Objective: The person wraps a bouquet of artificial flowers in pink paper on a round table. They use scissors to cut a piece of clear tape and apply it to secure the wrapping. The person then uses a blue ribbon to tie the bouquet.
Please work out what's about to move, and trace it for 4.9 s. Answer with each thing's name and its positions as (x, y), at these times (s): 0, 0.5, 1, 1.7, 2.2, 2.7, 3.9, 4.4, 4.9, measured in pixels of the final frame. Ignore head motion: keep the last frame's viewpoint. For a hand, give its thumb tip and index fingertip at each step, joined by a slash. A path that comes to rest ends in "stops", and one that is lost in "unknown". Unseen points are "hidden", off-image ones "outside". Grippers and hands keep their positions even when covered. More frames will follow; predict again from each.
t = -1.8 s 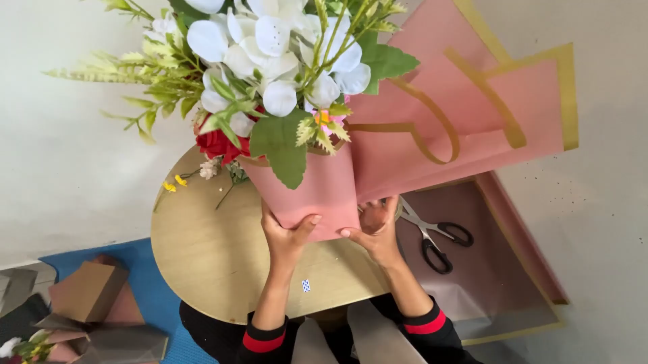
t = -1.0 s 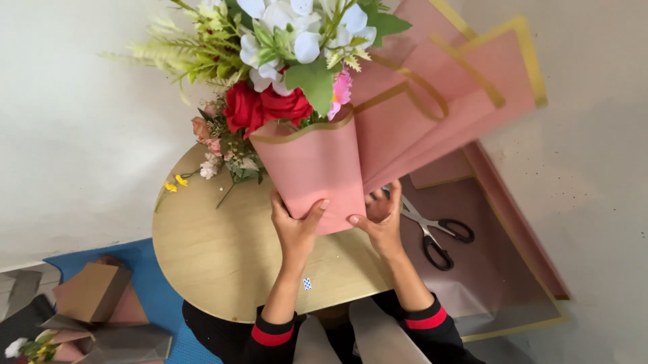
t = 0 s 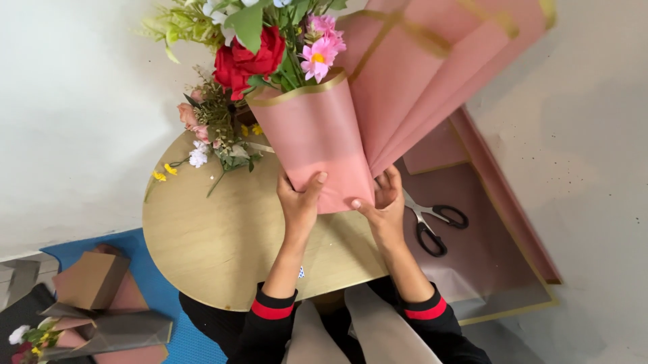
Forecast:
artificial flower bouquet wrapped in pink paper: (307, 103) (295, 102) (298, 103) (303, 117) (300, 140) (302, 136) (296, 141) (298, 134) (298, 134)
roll of clear tape: hidden hidden hidden hidden (378, 190) (381, 198) (423, 239) (388, 217) (347, 192)
left hand: (328, 173)/(299, 153) (320, 166)/(297, 151) (319, 174)/(300, 161) (314, 173)/(292, 172) (310, 176)/(294, 184) (309, 177)/(287, 184) (295, 185)/(272, 188) (374, 234)/(380, 216) (358, 235)/(353, 215)
right hand: (348, 200)/(382, 157) (337, 199)/(376, 154) (337, 201)/(371, 168) (373, 183)/(375, 175) (369, 187)/(373, 175) (386, 219)/(384, 210) (425, 212)/(421, 222) (424, 202)/(410, 205) (432, 238)/(437, 223)

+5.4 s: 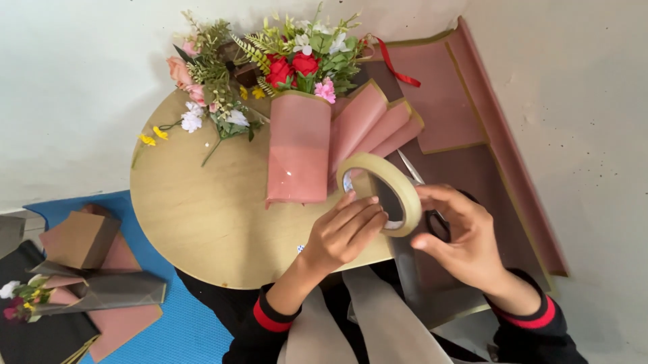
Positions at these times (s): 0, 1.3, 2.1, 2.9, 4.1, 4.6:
roll of clear tape: (379, 194) (361, 237) (327, 97) (322, 54) (315, 30) (315, 28)
left hand: (383, 212)/(388, 215) (318, 262)/(333, 251) (309, 92)/(305, 111) (304, 85)/(308, 92) (320, 86)/(319, 70) (322, 84)/(321, 69)
right hand: (408, 243)/(416, 189) (383, 255)/(389, 217) (320, 111)/(324, 100) (348, 58)/(341, 47) (351, 60)/(330, 34) (342, 54)/(324, 27)

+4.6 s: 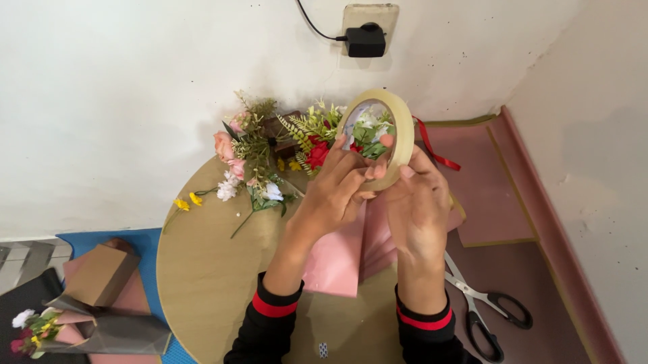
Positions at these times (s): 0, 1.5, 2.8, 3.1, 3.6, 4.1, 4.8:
roll of clear tape: (376, 140) (375, 147) (369, 148) (368, 148) (380, 149) (386, 152) (343, 208)
left hand: (378, 197)/(375, 175) (377, 207)/(374, 177) (372, 204)/(369, 175) (371, 203)/(369, 174) (379, 210)/(374, 186) (374, 199)/(365, 195) (342, 238)/(304, 234)
right hand: (403, 170)/(385, 138) (414, 184)/(391, 146) (413, 187)/(387, 146) (405, 188)/(389, 146) (399, 188)/(391, 143) (420, 188)/(398, 143) (378, 223)/(368, 217)

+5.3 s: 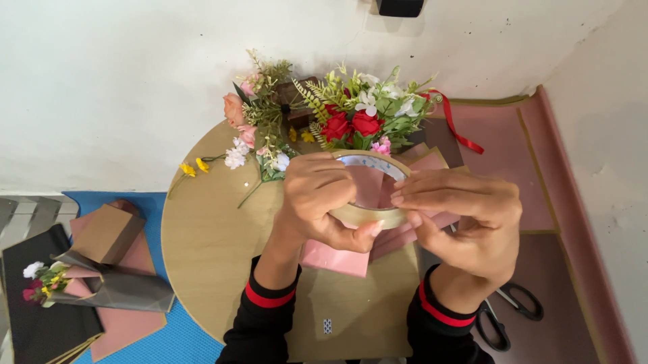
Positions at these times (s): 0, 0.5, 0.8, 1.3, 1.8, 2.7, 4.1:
roll of clear tape: (367, 190) (365, 185) (362, 186) (359, 182) (357, 182) (377, 194) (397, 186)
left hand: (379, 220)/(328, 210) (376, 210)/(322, 206) (374, 207)/(323, 206) (368, 199)/(317, 201) (367, 196)/(317, 199) (372, 211)/(336, 208) (391, 226)/(382, 217)
right hand: (405, 209)/(401, 206) (400, 205)/(397, 195) (402, 205)/(398, 198) (397, 195)/(392, 189) (397, 190)/(392, 186) (408, 222)/(401, 206) (444, 207)/(428, 189)

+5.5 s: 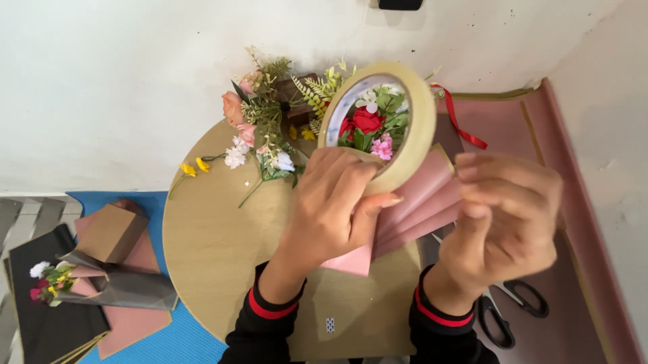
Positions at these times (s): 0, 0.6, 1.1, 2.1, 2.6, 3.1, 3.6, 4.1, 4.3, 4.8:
roll of clear tape: (377, 129) (406, 130) (410, 134) (406, 138) (406, 138) (399, 139) (366, 137) (344, 131) (340, 136) (342, 170)
left hand: (391, 193)/(375, 179) (412, 196)/(411, 182) (415, 201)/(413, 176) (411, 200)/(416, 175) (418, 208)/(419, 183) (420, 210)/(409, 182) (381, 194)/(386, 183) (398, 186)/(375, 175) (378, 179)/(372, 173) (361, 205)/(340, 210)
right hand: (480, 200)/(470, 185) (439, 196)/(429, 156) (432, 197)/(429, 145) (441, 186)/(423, 147) (441, 198)/(422, 160) (442, 197)/(411, 163) (432, 180)/(439, 175) (418, 164)/(417, 160) (422, 158)/(415, 156) (436, 137)/(436, 142)

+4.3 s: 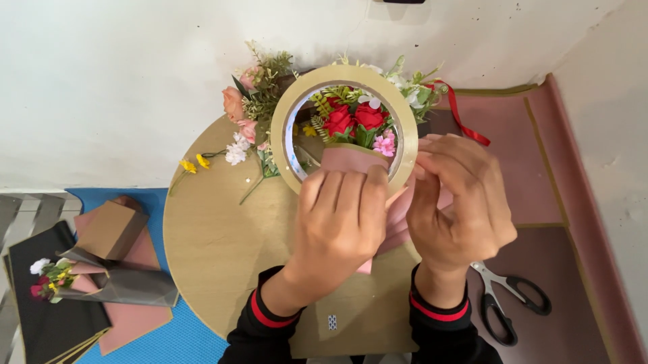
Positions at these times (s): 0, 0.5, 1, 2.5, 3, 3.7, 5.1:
roll of clear tape: (344, 135) (345, 170) (348, 178) (414, 219) (447, 292) (436, 301) (384, 195)
black-handled scissors: (489, 277) (489, 277) (489, 277) (489, 277) (489, 277) (485, 275) (453, 88)
left hand: (384, 179)/(376, 173) (365, 206)/(343, 210) (345, 204)/(369, 174) (392, 198)/(404, 168) (464, 275)/(463, 247) (468, 272)/(463, 278) (418, 140)/(378, 174)
right hand: (429, 158)/(421, 156) (443, 136)/(442, 141) (435, 208)/(402, 138) (534, 181)/(521, 177) (459, 270)/(458, 267) (501, 323)/(515, 292) (398, 145)/(435, 102)

